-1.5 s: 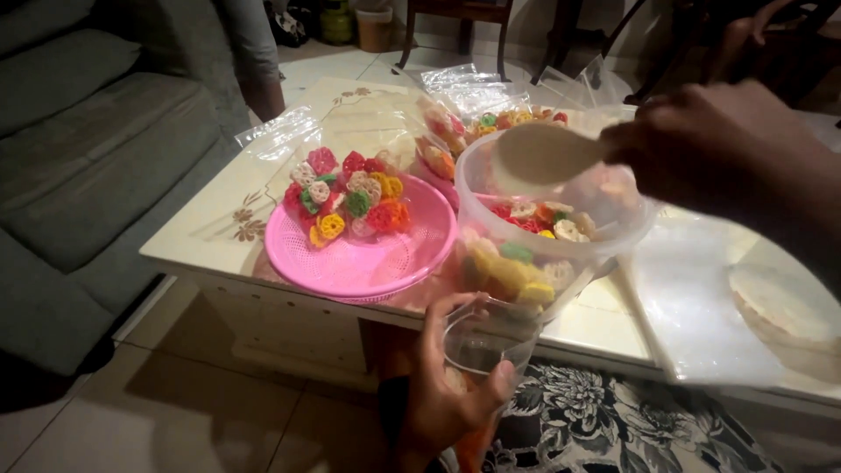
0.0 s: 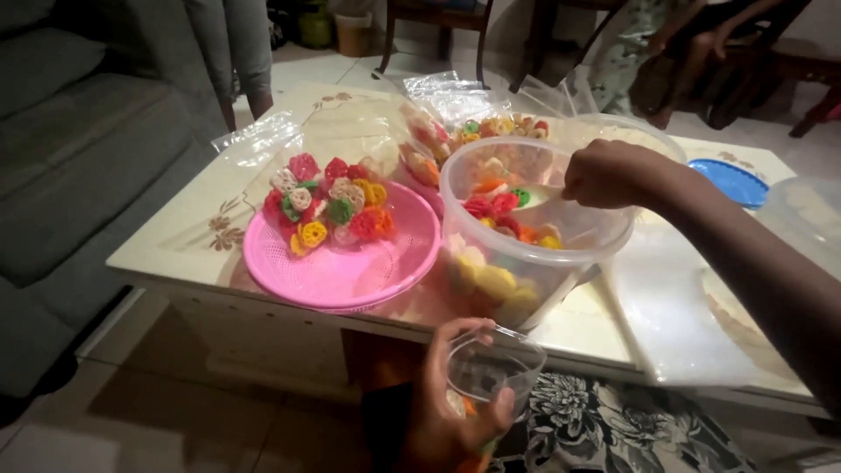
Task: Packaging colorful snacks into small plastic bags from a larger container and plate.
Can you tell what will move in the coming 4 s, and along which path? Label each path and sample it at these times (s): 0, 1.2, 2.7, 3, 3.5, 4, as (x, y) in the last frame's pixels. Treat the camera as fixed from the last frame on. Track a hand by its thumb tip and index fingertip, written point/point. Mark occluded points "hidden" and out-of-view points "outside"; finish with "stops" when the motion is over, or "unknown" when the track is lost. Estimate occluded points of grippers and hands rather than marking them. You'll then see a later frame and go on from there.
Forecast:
cream plastic spoon: (544, 194) (581, 230) (534, 201) (528, 202) (518, 200) (550, 180)
small zip bag with red, green and orange snacks: (486, 394) (488, 404) (419, 378) (424, 380) (422, 384) (449, 387)
left hand: (507, 396)/(485, 329) (516, 386)/(479, 312) (427, 357)/(399, 300) (429, 359)/(401, 302) (428, 357)/(403, 303) (463, 368)/(440, 304)
right hand: (572, 192)/(574, 197) (645, 231)/(624, 234) (564, 193)/(570, 184) (567, 187)/(572, 186) (562, 191)/(553, 201) (615, 179)/(586, 191)

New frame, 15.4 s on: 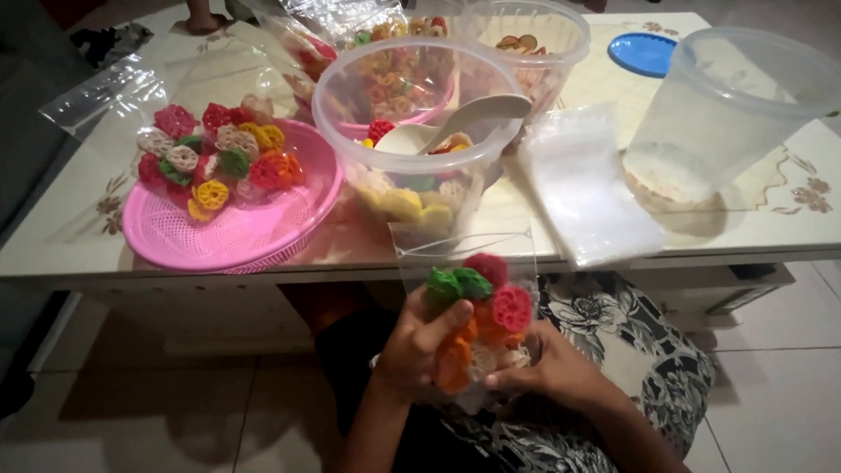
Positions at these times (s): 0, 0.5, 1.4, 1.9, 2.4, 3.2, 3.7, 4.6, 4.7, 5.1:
cream plastic spoon: (440, 131) (440, 131) (417, 123) (406, 117) (430, 73) (487, 182) (483, 141) (418, 131) stops
small zip bag with red, green and orange snacks: (473, 319) (473, 320) (395, 277) (404, 275) (392, 281) (433, 340) (436, 338) (419, 322) (437, 322) (454, 318)
left hand: (468, 304)/(482, 282) (469, 307)/(487, 284) (415, 291)/(409, 265) (419, 291)/(411, 262) (411, 293)/(407, 255) (429, 336)/(445, 293) (433, 329)/(442, 308) (409, 312)/(409, 267) (425, 311)/(431, 277) (442, 312)/(447, 293)
right hand: (487, 384)/(479, 363) (492, 366)/(485, 358) (453, 94)/(462, 102) (446, 94)/(440, 110) (510, 70)/(485, 87) (613, 171)/(553, 175) (587, 163)/(562, 133) (470, 263)/(445, 250) (455, 300)/(429, 272) (462, 300)/(448, 290)

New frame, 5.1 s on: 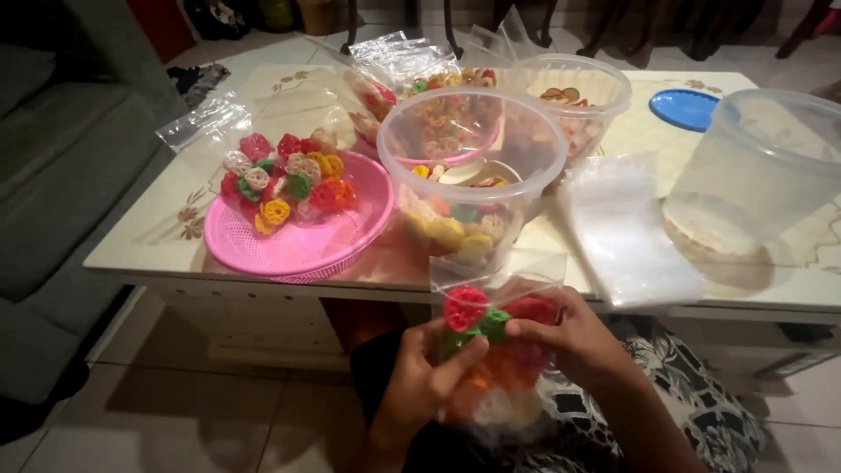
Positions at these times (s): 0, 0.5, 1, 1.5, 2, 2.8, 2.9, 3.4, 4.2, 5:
small zip bag with red, green and orange snacks: (497, 348) (473, 332) (465, 330) (458, 324) (463, 324) (450, 318) (452, 319) (518, 332) (561, 345) (553, 345)
left hand: (485, 341)/(490, 323) (465, 323)/(455, 300) (437, 306)/(438, 297) (446, 313)/(445, 294) (464, 325)/(447, 288) (458, 304)/(450, 284) (463, 307)/(454, 289) (531, 337)/(518, 298) (564, 311)/(564, 306) (562, 310)/(560, 308)
right hand: (506, 331)/(492, 320) (489, 352)/(474, 324) (478, 352)/(467, 344) (476, 348)/(463, 331) (464, 345)/(463, 329) (466, 337)/(457, 312) (466, 331)/(458, 311) (579, 295)/(569, 289) (598, 316)/(589, 312) (579, 314)/(578, 308)

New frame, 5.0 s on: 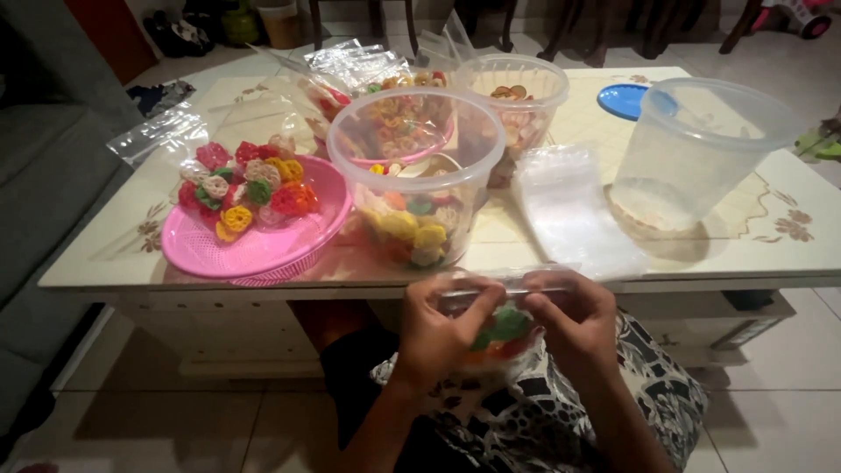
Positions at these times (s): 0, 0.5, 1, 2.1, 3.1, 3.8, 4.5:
small zip bag with red, green and orange snacks: (499, 326) (468, 323) (196, 130) (201, 196) (222, 194) stops
left hand: (504, 291)/(503, 290) (459, 299)/(463, 284) (155, 114)/(105, 88) (174, 208)/(161, 214) (308, 230)/(288, 245) (305, 254)/(316, 259) (448, 317)/(457, 337)
right hand: (519, 294)/(520, 289) (490, 309)/(482, 286) (225, 135)/(220, 98) (230, 244)/(247, 217) (546, 328)/(522, 311) (586, 293)/(578, 255) (578, 284)/(579, 278)

